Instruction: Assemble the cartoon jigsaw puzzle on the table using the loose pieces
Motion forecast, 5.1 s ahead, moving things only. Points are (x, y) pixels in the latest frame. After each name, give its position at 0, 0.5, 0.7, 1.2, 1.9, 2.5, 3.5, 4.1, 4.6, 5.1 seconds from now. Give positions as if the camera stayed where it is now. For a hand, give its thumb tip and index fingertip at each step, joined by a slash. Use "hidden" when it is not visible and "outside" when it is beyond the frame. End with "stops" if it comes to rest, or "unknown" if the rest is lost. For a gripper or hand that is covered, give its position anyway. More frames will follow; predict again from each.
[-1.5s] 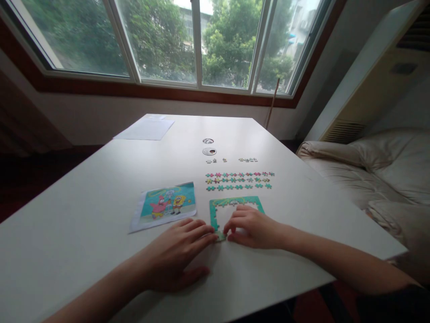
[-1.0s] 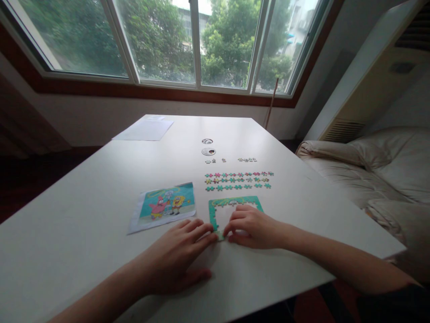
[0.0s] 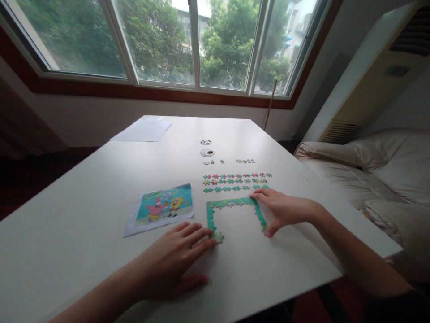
green puzzle piece with purple and yellow marks: (222, 161) (222, 161) (222, 161) (222, 161) (222, 161) (223, 163) (226, 234) stops
left hand: (206, 278)/(221, 245) (207, 278)/(220, 246) (207, 280)/(221, 245) (208, 285)/(222, 244) (209, 285)/(221, 245) (208, 287)/(221, 245) (209, 285)/(221, 246) (210, 282)/(221, 247) (211, 279)/(220, 246) (210, 276)/(219, 246)
right hand: (269, 238)/(250, 198) (267, 238)/(249, 198) (267, 238)/(249, 198) (264, 233)/(247, 195) (230, 166)/(224, 164) (227, 167)/(225, 163) (228, 240)/(229, 232) (226, 244)/(225, 235) (228, 225)/(228, 219) (244, 162)/(243, 159)

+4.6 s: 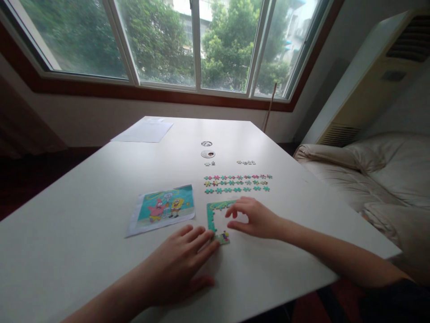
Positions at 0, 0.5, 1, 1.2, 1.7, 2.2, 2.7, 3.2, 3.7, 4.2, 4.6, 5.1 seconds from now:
yellow and green puzzle piece: (239, 162) (239, 162) (238, 164) (237, 167) (232, 235) stops
left hand: (212, 280)/(221, 247) (211, 277)/(220, 247) (215, 277)/(221, 250) (217, 276)/(223, 249) (221, 269)/(228, 244) (221, 269)/(228, 244) (228, 264)/(236, 253) (233, 272)/(240, 256) stops
right hand: (229, 226)/(229, 220) (245, 163)/(244, 160) (240, 167)/(241, 164) (238, 169)/(239, 168) (236, 238)/(233, 235) (239, 226)/(238, 227) (261, 233)/(248, 207) (268, 238)/(252, 204) (269, 239)/(251, 202) (268, 238)/(251, 201) (270, 212)/(255, 194) (256, 166)/(253, 160)

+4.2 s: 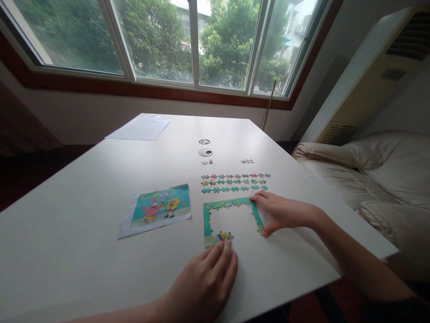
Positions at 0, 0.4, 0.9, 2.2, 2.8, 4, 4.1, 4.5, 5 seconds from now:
teal patterned puzzle piece: (252, 161) (252, 161) (254, 160) (233, 236) stops
green puzzle piece with black spot: (243, 161) (243, 161) (243, 161) (243, 161) (243, 161) (243, 161) (243, 161) (243, 161) (242, 184)
right hand: (265, 238)/(249, 201) (268, 211)/(253, 194) (254, 164)/(251, 158) (235, 240)/(237, 236) (234, 235)/(236, 233) (247, 164)/(244, 162) stops

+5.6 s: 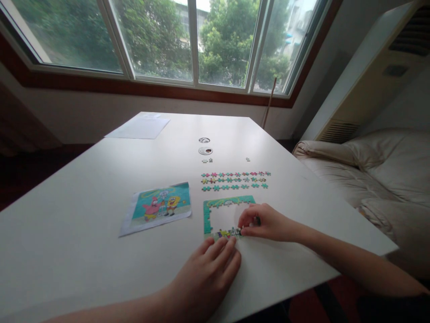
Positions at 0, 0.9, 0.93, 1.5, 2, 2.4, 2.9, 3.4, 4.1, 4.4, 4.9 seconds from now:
pale green edge puzzle piece: (248, 160) (248, 160) (248, 160) (248, 160) (249, 162) (260, 223) (261, 223) (262, 227) (261, 229) stops
left hand: (234, 273)/(239, 256) (234, 271)/(238, 256) (234, 271)/(238, 256) (242, 271)/(245, 255) (245, 273)/(248, 254) (252, 276)/(254, 257) (256, 260)/(258, 235) (262, 265)/(262, 235) (260, 273)/(261, 235) (234, 270)/(241, 241) (234, 267)/(240, 242)
right hand: (244, 234)/(242, 230) (253, 194)/(253, 195) (254, 191)/(254, 191) (251, 162)/(248, 156) (249, 164)/(250, 162) (262, 224)/(262, 223) (264, 229)/(263, 220) (267, 236)/(264, 223) (266, 236)/(263, 223) (264, 224)/(263, 219) (226, 170)/(223, 167)

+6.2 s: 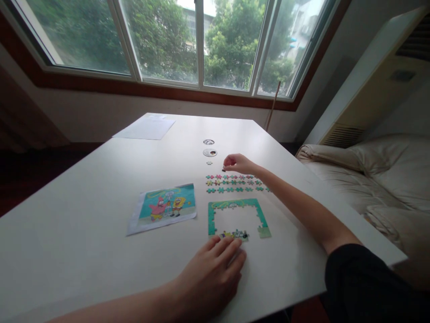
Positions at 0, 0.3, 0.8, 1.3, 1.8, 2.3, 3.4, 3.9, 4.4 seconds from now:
green puzzle piece with dark figure: (224, 169) (244, 213) (250, 235) stops
pale green edge puzzle piece: (209, 163) (209, 163) (209, 163) (209, 163) (209, 163) (210, 164) (256, 231) (257, 231) (256, 236)
left hand: (237, 273)/(246, 258) (241, 274)/(248, 260) (241, 276)/(249, 261) (242, 275)/(249, 260) (242, 277)/(250, 260) (242, 278)/(250, 260) (246, 282)/(253, 261) (246, 281)/(254, 260) (263, 283)/(263, 255)
right hand: (222, 168)/(223, 166) (244, 212)/(244, 207) (251, 236)/(249, 232) (247, 224)/(245, 217) (212, 168)/(209, 162) (211, 167)/(211, 164) (257, 234)/(257, 232) (259, 229)/(259, 228) (267, 239)/(264, 229)

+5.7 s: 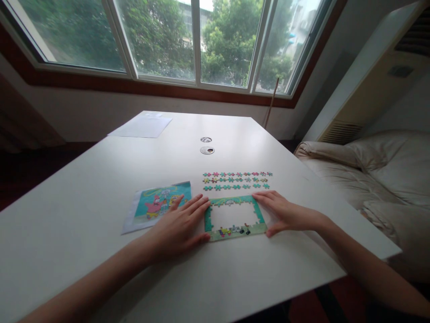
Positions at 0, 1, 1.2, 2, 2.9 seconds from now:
left hand: (209, 234)/(212, 204) (209, 242)/(208, 204) (208, 242)/(208, 204) (184, 213)/(186, 188) (138, 198)/(137, 187)

